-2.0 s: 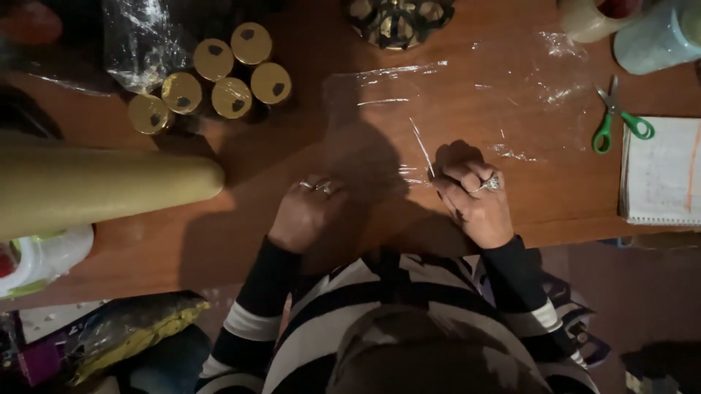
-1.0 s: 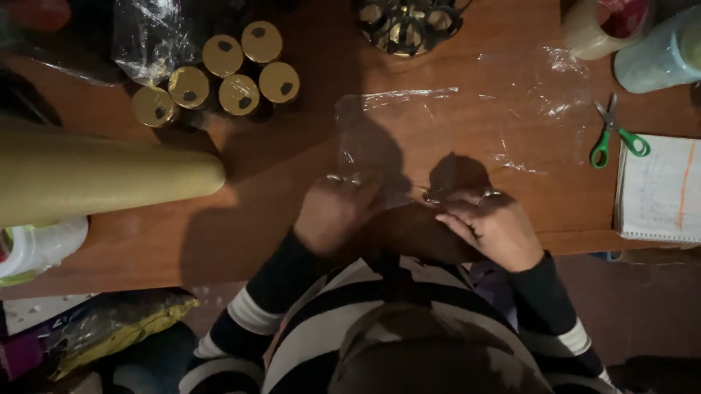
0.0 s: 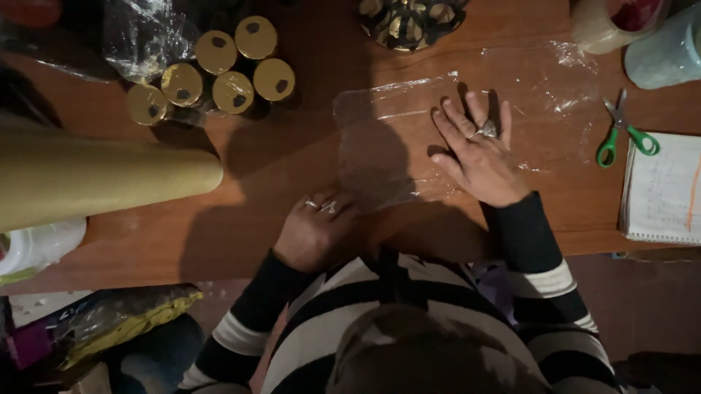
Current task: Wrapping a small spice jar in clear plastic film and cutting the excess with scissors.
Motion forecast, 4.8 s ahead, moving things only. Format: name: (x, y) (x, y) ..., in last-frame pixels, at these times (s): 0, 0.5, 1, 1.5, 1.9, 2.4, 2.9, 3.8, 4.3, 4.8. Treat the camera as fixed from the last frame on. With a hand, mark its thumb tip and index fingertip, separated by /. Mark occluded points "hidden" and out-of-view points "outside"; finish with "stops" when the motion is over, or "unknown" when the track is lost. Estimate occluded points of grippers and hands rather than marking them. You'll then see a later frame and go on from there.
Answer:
clear plastic film sheet: (399, 142) (393, 142) (393, 149) (396, 154) (394, 157) (393, 160) (399, 162) (402, 174) stops
small dark spice jar with gold lid: hidden hidden hidden hidden hidden hidden hidden outside outside (329, 26)
left hand: (361, 216)/(365, 209) (352, 217)/(358, 208) (342, 214)/(351, 210) (345, 215)/(344, 210) (369, 214)/(365, 144) (371, 218)/(361, 133) (358, 223)/(368, 123) (393, 190)/(377, 123) (392, 186)/(382, 152) (388, 182)/(374, 156)
right hand: (432, 158)/(436, 114) (452, 208)/(450, 195) (451, 206)/(446, 204) (457, 213)/(475, 222) (437, 208)/(439, 142) (443, 206)/(442, 124) (452, 198)/(445, 99) (451, 67)/outside outside outside

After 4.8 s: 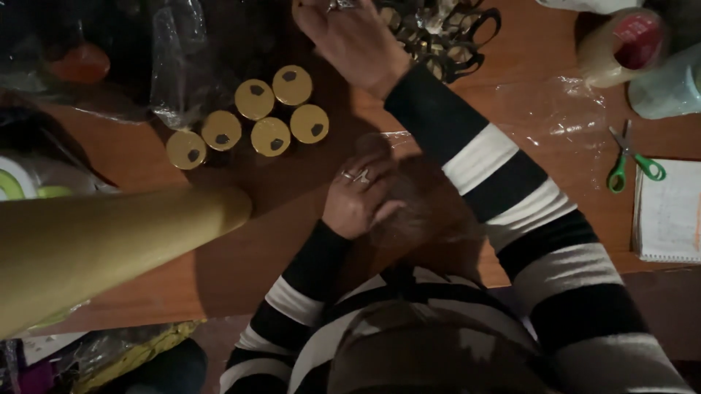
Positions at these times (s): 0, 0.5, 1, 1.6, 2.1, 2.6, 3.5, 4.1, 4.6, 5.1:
clear plastic film sheet: (422, 192) (422, 192) (422, 192) (422, 192) (422, 192) (402, 182) (406, 175) (420, 183) (414, 190) (410, 191)
small dark spice jar with gold lid: (359, 69) (407, 103) (450, 185) (428, 200) (419, 196) stops
left hand: (406, 200)/(393, 177) (403, 191)/(394, 166) (428, 197)/(426, 170) (391, 150)/(396, 136) (387, 147)/(395, 140) (393, 143)/(390, 138) (408, 165)/(402, 153) (411, 175)/(412, 152) (413, 175)/(416, 145) (414, 172)/(419, 158)
right hand: (327, 26)/outside (396, 121)/(438, 67) (425, 204)/(476, 157) (425, 194)/(457, 134) (415, 186)/(448, 129) (423, 231)/(412, 173) (439, 218)/(427, 163) (431, 160)/(426, 125) (434, 163)/(427, 139) (433, 165)/(429, 153)

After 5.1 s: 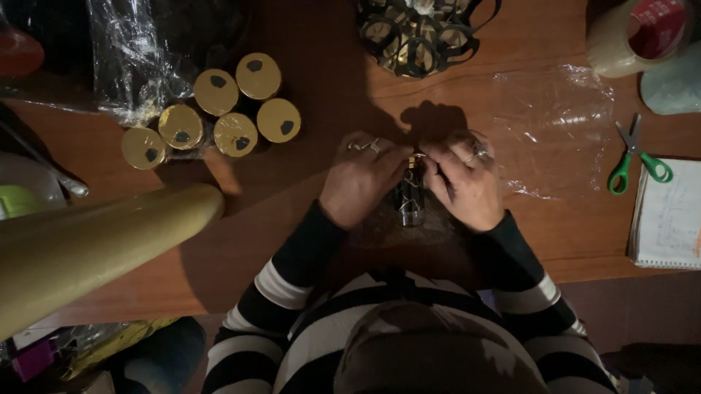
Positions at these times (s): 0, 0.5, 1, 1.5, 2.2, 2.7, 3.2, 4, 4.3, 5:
left hand: (406, 162)/(412, 148) (405, 160)/(409, 149) (406, 162)/(409, 153) (404, 161)/(410, 159) (398, 160)/(409, 153) (390, 167)/(396, 161) (421, 233)/(406, 154) (423, 233)/(401, 156) (422, 232)/(404, 160) (417, 231)/(401, 159)
right hand: (427, 156)/(423, 143) (426, 157)/(424, 153) (393, 210)/(417, 149) (401, 215)/(424, 149) (423, 177)/(405, 145) (405, 177)/(399, 158) (398, 207)/(413, 170) (412, 220)/(429, 177) (421, 209)/(424, 184) (425, 250)/(441, 183)

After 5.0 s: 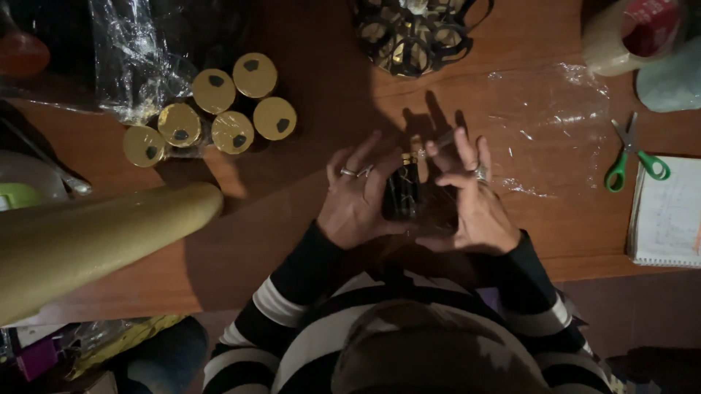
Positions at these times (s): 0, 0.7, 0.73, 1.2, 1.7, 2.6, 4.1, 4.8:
clear plastic film sheet: (414, 195) (415, 191) (416, 190) (420, 186) stops
left hand: (417, 230)/(400, 159) (417, 225)/(404, 166) (417, 225)/(404, 166) (406, 223)/(407, 166) (398, 223)/(407, 167) (399, 209)/(407, 178) (397, 229)/(390, 204) (395, 220)/(391, 212)
right hand: (425, 249)/(441, 182) (430, 240)/(436, 193) (432, 241)/(436, 199) (415, 246)/(411, 232) (406, 240)/(407, 230) (413, 222)/(415, 218) (415, 230)/(417, 221) (418, 231)/(418, 223)

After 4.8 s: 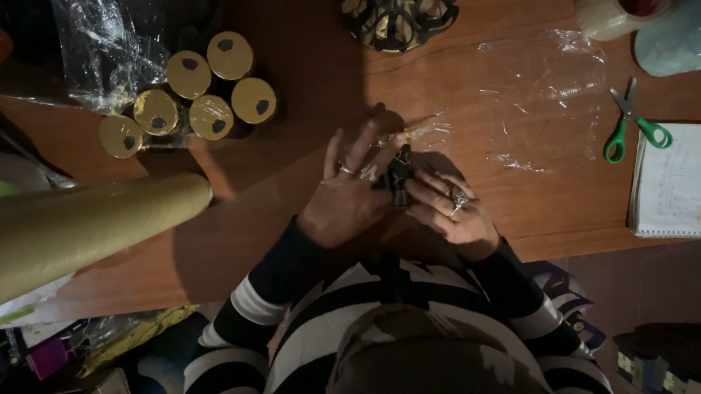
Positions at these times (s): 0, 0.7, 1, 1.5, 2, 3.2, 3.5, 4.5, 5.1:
left hand: (390, 204)/(385, 196) (392, 205)/(388, 200) (389, 209)/(388, 200) (383, 213)/(389, 200) (389, 206)/(387, 196) (380, 201)/(398, 143) (388, 218)/(398, 142) (386, 215)/(395, 149) (386, 217)/(403, 138)
right hand: (413, 214)/(413, 206) (418, 215)/(417, 203) (412, 216)/(417, 200) (413, 215)/(416, 207) (426, 208)/(433, 208) (405, 207)/(398, 196) (414, 207)/(405, 197) (444, 156)/(450, 129) (435, 142)/(446, 129)

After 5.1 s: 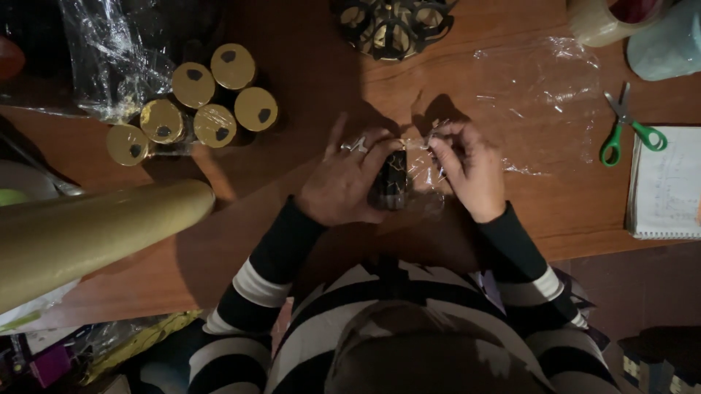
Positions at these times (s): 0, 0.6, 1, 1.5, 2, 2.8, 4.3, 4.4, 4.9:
clear plastic film sheet: (416, 175) (416, 173) (416, 173) (408, 175) (393, 178) (409, 176) (397, 172) (397, 172) (402, 175)
left hand: (382, 219)/(398, 141) (381, 215)/(393, 134) (379, 217)/(395, 131) (381, 219)/(395, 119) (382, 219)/(398, 116) (385, 217)/(400, 136) (397, 211)/(420, 142) (398, 210)/(416, 140) (405, 204)/(402, 131)
right hand: (429, 144)/(439, 132) (435, 144)/(444, 143) (433, 146)/(437, 140) (414, 151)/(413, 146) (396, 161)/(402, 145) (424, 186)/(432, 162) (402, 187)/(408, 180) (397, 189)/(407, 182) (425, 179)/(426, 151)

